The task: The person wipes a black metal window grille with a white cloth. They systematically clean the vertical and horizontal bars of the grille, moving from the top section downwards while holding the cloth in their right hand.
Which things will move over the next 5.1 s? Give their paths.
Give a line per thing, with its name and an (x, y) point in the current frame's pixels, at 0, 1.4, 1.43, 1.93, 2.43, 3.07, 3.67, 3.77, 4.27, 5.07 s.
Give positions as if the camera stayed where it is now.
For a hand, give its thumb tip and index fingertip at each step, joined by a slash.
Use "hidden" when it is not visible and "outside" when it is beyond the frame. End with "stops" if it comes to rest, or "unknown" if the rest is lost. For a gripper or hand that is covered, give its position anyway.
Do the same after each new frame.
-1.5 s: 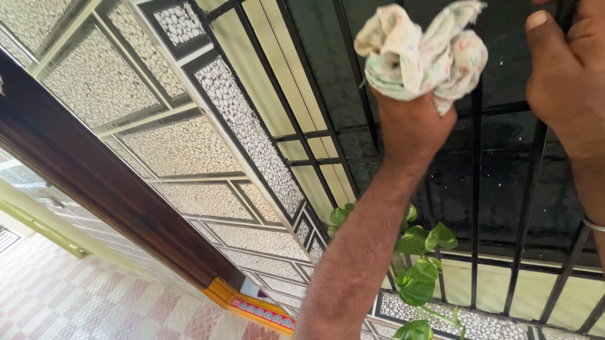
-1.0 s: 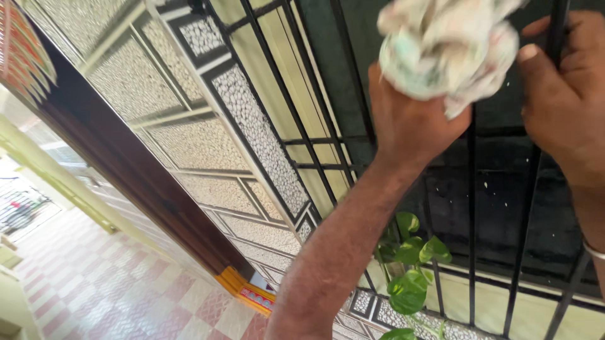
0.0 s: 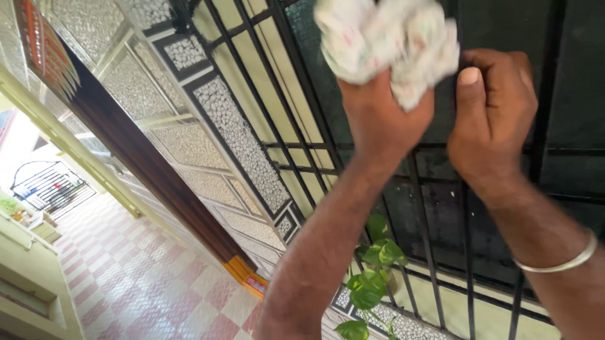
white patterned cloth: (389, 42) (305, 88) (305, 90) (283, 46) (312, 94) (276, 107) (225, 67) (235, 85) (262, 132) (303, 212)
left hand: (427, 77)/(401, 38) (339, 95)/(301, 71) (336, 94)/(298, 70) (318, 61)/(275, 41) (329, 114)/(291, 82) (302, 118)/(264, 103) (262, 84)/(219, 70) (269, 97)/(229, 87) (287, 150)/(259, 126) (298, 229)/(281, 193)
right hand: (467, 74)/(465, 65) (418, 95)/(436, 82) (419, 96)/(436, 84) (415, 104)/(436, 87) (450, 91)/(468, 80) (443, 108)/(461, 94) (316, 132)/(321, 97) (318, 134)/(322, 107) (322, 136)/(326, 108) (315, 237)/(327, 227)

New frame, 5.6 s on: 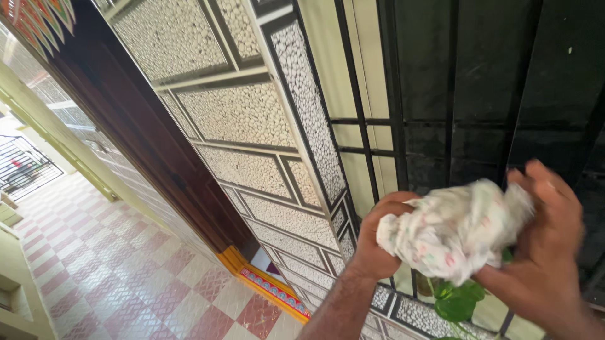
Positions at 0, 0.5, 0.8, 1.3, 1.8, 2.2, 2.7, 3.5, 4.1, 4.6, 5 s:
white patterned cloth: (452, 229) (419, 203) (379, 195) (419, 198) (389, 229) (410, 251) (383, 222) (435, 204) (426, 224) (416, 187) (395, 140)
left hand: (424, 238)/(415, 206) (391, 230)/(409, 191) (367, 210)/(369, 179) (359, 197)/(343, 187) (389, 247)/(383, 201) (396, 267)/(393, 213) (364, 237)/(366, 198) (396, 268)/(359, 216) (396, 222)/(425, 204) (372, 160)/(350, 131) (368, 71)/(350, 66)
right hand: (460, 262)/(493, 208) (429, 227)/(442, 213) (401, 254)/(405, 217) (417, 207)/(424, 175) (407, 254)/(399, 229) (428, 219)/(431, 216) (431, 195)/(441, 191) (439, 235)/(451, 201) (451, 242)/(444, 198) (420, 217)/(427, 177) (372, 165)/(360, 147)

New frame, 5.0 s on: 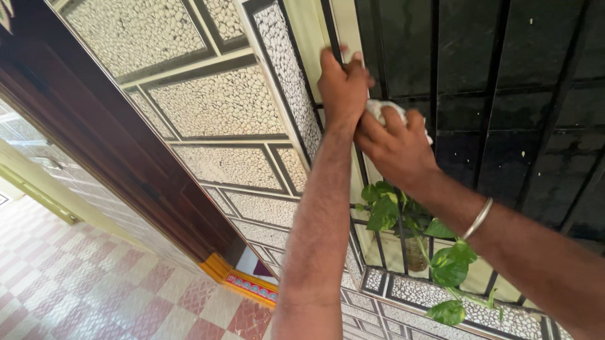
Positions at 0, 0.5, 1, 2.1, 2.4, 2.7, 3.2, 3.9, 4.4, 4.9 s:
white patterned cloth: (392, 115) (381, 115) (393, 128) (395, 131) (413, 116) (424, 87) (447, 80) (452, 131) (482, 119) (488, 127)
left hand: (360, 49)/(341, 47) (361, 56)/(350, 67) (357, 69)/(338, 61) (354, 71)/(329, 60) (352, 73)/(328, 61) (351, 74)/(325, 63) (351, 74)/(327, 63) (461, 42)/outside (450, 66)/(421, 38) (455, 68)/(421, 41)
right hand: (371, 143)/(359, 126) (380, 138)/(364, 126) (386, 150)/(369, 138) (422, 140)/(398, 123) (430, 142)/(410, 121) (443, 121)/(422, 100) (458, 118)/(443, 90) (463, 157)/(446, 129) (500, 158)/(485, 117) (501, 163)/(492, 124)

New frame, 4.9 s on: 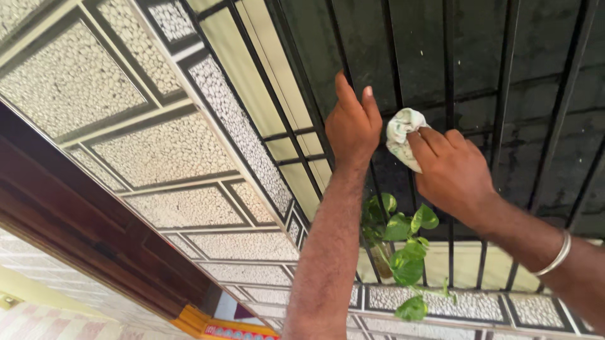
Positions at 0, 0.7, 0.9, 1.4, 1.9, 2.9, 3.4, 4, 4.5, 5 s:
white patterned cloth: (406, 135) (440, 105) (452, 116) (464, 115) (472, 111) (522, 86) (532, 105) (534, 90) (551, 81) (592, 85)
left hand: (371, 91)/(339, 72) (390, 92)/(351, 74) (387, 92)/(351, 73) (391, 84)/(352, 62) (391, 88)/(352, 66) (394, 96)/(356, 77) (485, 88)/(472, 64) (479, 91)/(467, 80) (482, 94)/(464, 81) (479, 98)/(461, 85)
right hand: (424, 162)/(408, 132) (469, 137)/(454, 103) (482, 140)/(460, 110) (488, 146)/(472, 110) (494, 138)/(479, 106) (548, 122)/(535, 84) (556, 129)/(543, 88) (567, 113)/(561, 69) (580, 115)/(574, 70) (589, 120)/(600, 77)

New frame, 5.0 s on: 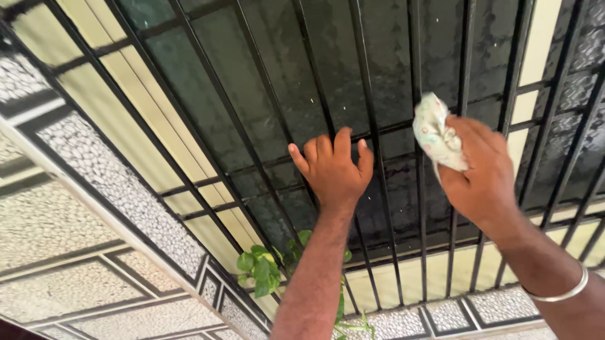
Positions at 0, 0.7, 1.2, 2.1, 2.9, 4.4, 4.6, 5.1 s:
white patterned cloth: (437, 134) (436, 132) (431, 157) (434, 148) (445, 128) (478, 140) (517, 93) (506, 112)
left hand: (362, 145)/(346, 133) (363, 146)/(346, 134) (390, 156)/(374, 124) (407, 134)/(387, 122) (411, 138)/(391, 125) (408, 133)/(392, 122) stops
right hand: (441, 162)/(440, 128) (447, 163)/(442, 127) (445, 180)/(434, 152) (453, 176)/(437, 145) (470, 161)/(453, 137) (494, 166)/(485, 129) (527, 137)/(526, 90) (513, 144)/(504, 103)

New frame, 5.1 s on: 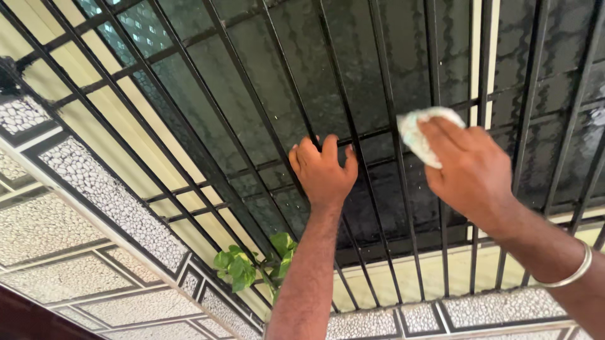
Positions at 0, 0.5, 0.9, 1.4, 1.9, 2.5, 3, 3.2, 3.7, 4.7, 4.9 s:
white patterned cloth: (425, 132) (416, 148) (416, 152) (417, 123) (418, 143) (467, 98) (455, 131) (444, 126) (468, 112) (475, 114) (447, 145)
left hand: (349, 149)/(334, 139) (349, 150)/(334, 140) (350, 150)/(333, 140) (350, 148)/(333, 137) (398, 156)/(385, 122) (393, 140)/(373, 124) (396, 142)/(374, 126) (396, 142)/(374, 127) (396, 141)/(375, 127) (378, 151)/(373, 128) (377, 149)/(372, 127)
right hand: (434, 161)/(421, 125) (417, 175)/(413, 148) (417, 175)/(414, 153) (418, 155)/(413, 131) (414, 170)/(412, 145) (449, 137)/(462, 106) (454, 153)/(462, 118) (443, 159)/(444, 126) (465, 148)/(467, 108) (455, 149)/(465, 123) (440, 172)/(442, 144)

